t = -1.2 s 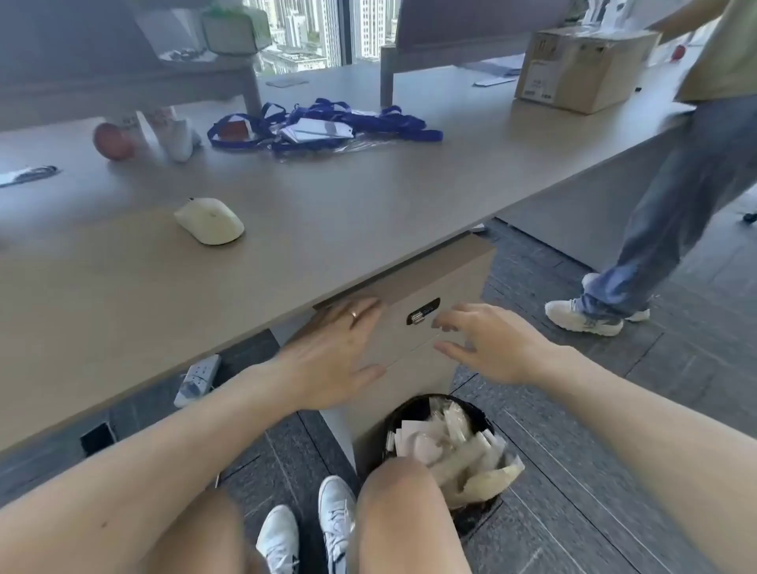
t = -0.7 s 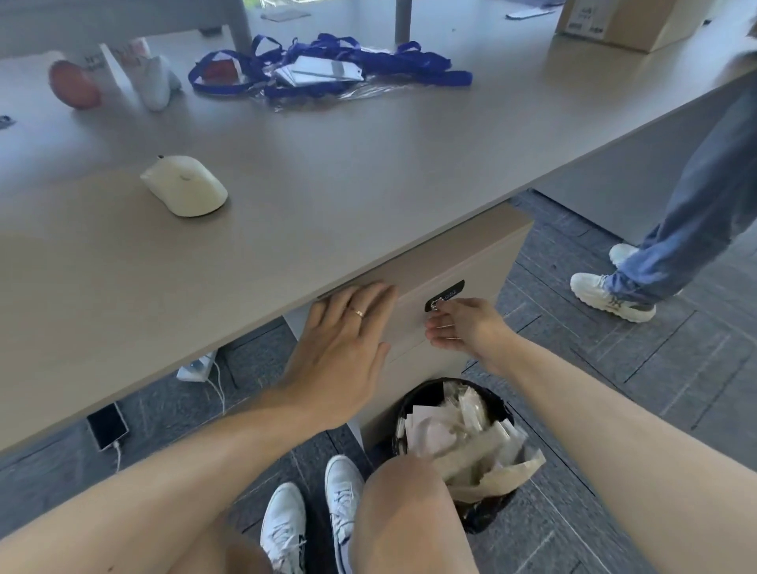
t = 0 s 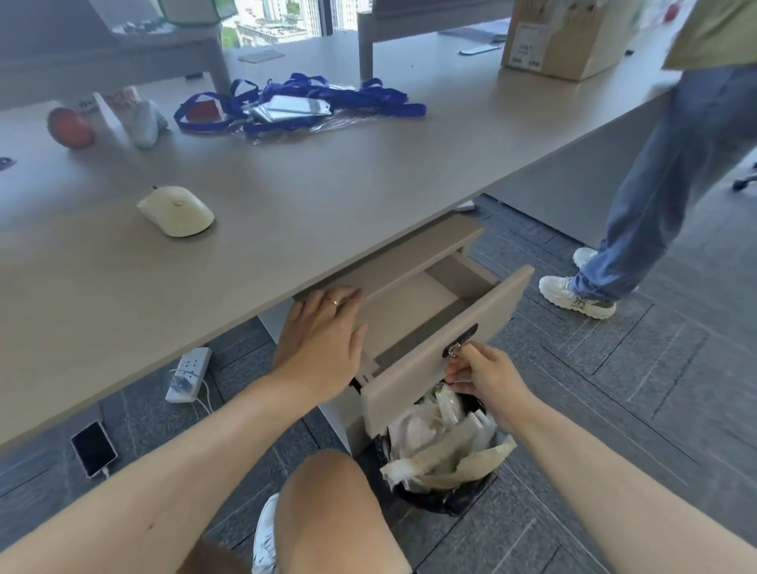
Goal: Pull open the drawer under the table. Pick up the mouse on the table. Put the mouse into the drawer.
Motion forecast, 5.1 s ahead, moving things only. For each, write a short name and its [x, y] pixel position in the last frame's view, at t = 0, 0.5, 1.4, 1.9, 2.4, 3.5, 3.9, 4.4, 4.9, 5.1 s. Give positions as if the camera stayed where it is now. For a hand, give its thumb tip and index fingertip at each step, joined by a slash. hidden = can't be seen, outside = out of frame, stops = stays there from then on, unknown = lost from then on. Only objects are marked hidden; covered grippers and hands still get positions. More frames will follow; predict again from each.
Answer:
beige drawer with black lock: [447, 348] [483, 386] [491, 390] [490, 411] [490, 402] stops
white computer mouse: [177, 211] [177, 211] [177, 211] [177, 211] [177, 211] [152, 209] [142, 214] [177, 196] [445, 173] [539, 197]
left hand: [361, 322]/[360, 290] [405, 369]/[361, 291] [403, 385]/[364, 291] [332, 300]/[313, 223] [2, 283]/outside [23, 274]/[8, 246] [19, 271]/[13, 248] [24, 256]/[23, 220] [259, 285]/[255, 214] [366, 312]/[353, 238]
right hand: [457, 351]/[452, 364] [505, 393]/[497, 407] [514, 402]/[501, 413] [532, 323]/[559, 349] [214, 215]/[251, 218] [142, 220]/[135, 198] [134, 227]/[127, 208] [169, 212]/[160, 192] [431, 194]/[418, 163] [516, 211]/[503, 176]

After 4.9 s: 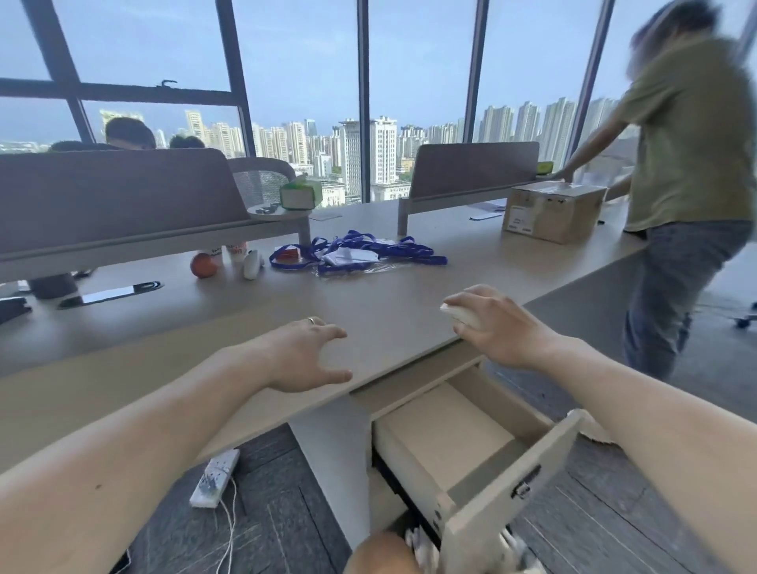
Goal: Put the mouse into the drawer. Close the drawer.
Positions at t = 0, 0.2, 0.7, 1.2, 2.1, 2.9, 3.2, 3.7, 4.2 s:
beige drawer with black lock: [511, 491] [511, 491] [511, 491] [511, 491] [511, 491] [510, 491] [495, 478] [452, 437] [430, 413]
white computer mouse: [465, 315] [521, 331] [518, 389] [474, 404] [459, 423] [469, 433] [469, 433] [469, 433] hidden
left hand: [354, 374]/[348, 331] [417, 395]/[406, 349] [458, 478]/[424, 388] [411, 439]/[415, 391] [387, 435]/[413, 390] [394, 421]/[405, 383] [393, 416]/[403, 387] [421, 437]/[407, 386] [398, 420]/[404, 390]
right hand: [457, 325]/[448, 306] [509, 338]/[501, 316] [508, 398]/[499, 374] [470, 416]/[464, 391] [455, 443]/[447, 415] [533, 448]/[544, 452] [517, 437]/[527, 439] [473, 401]/[477, 407] [449, 381]/[456, 390]

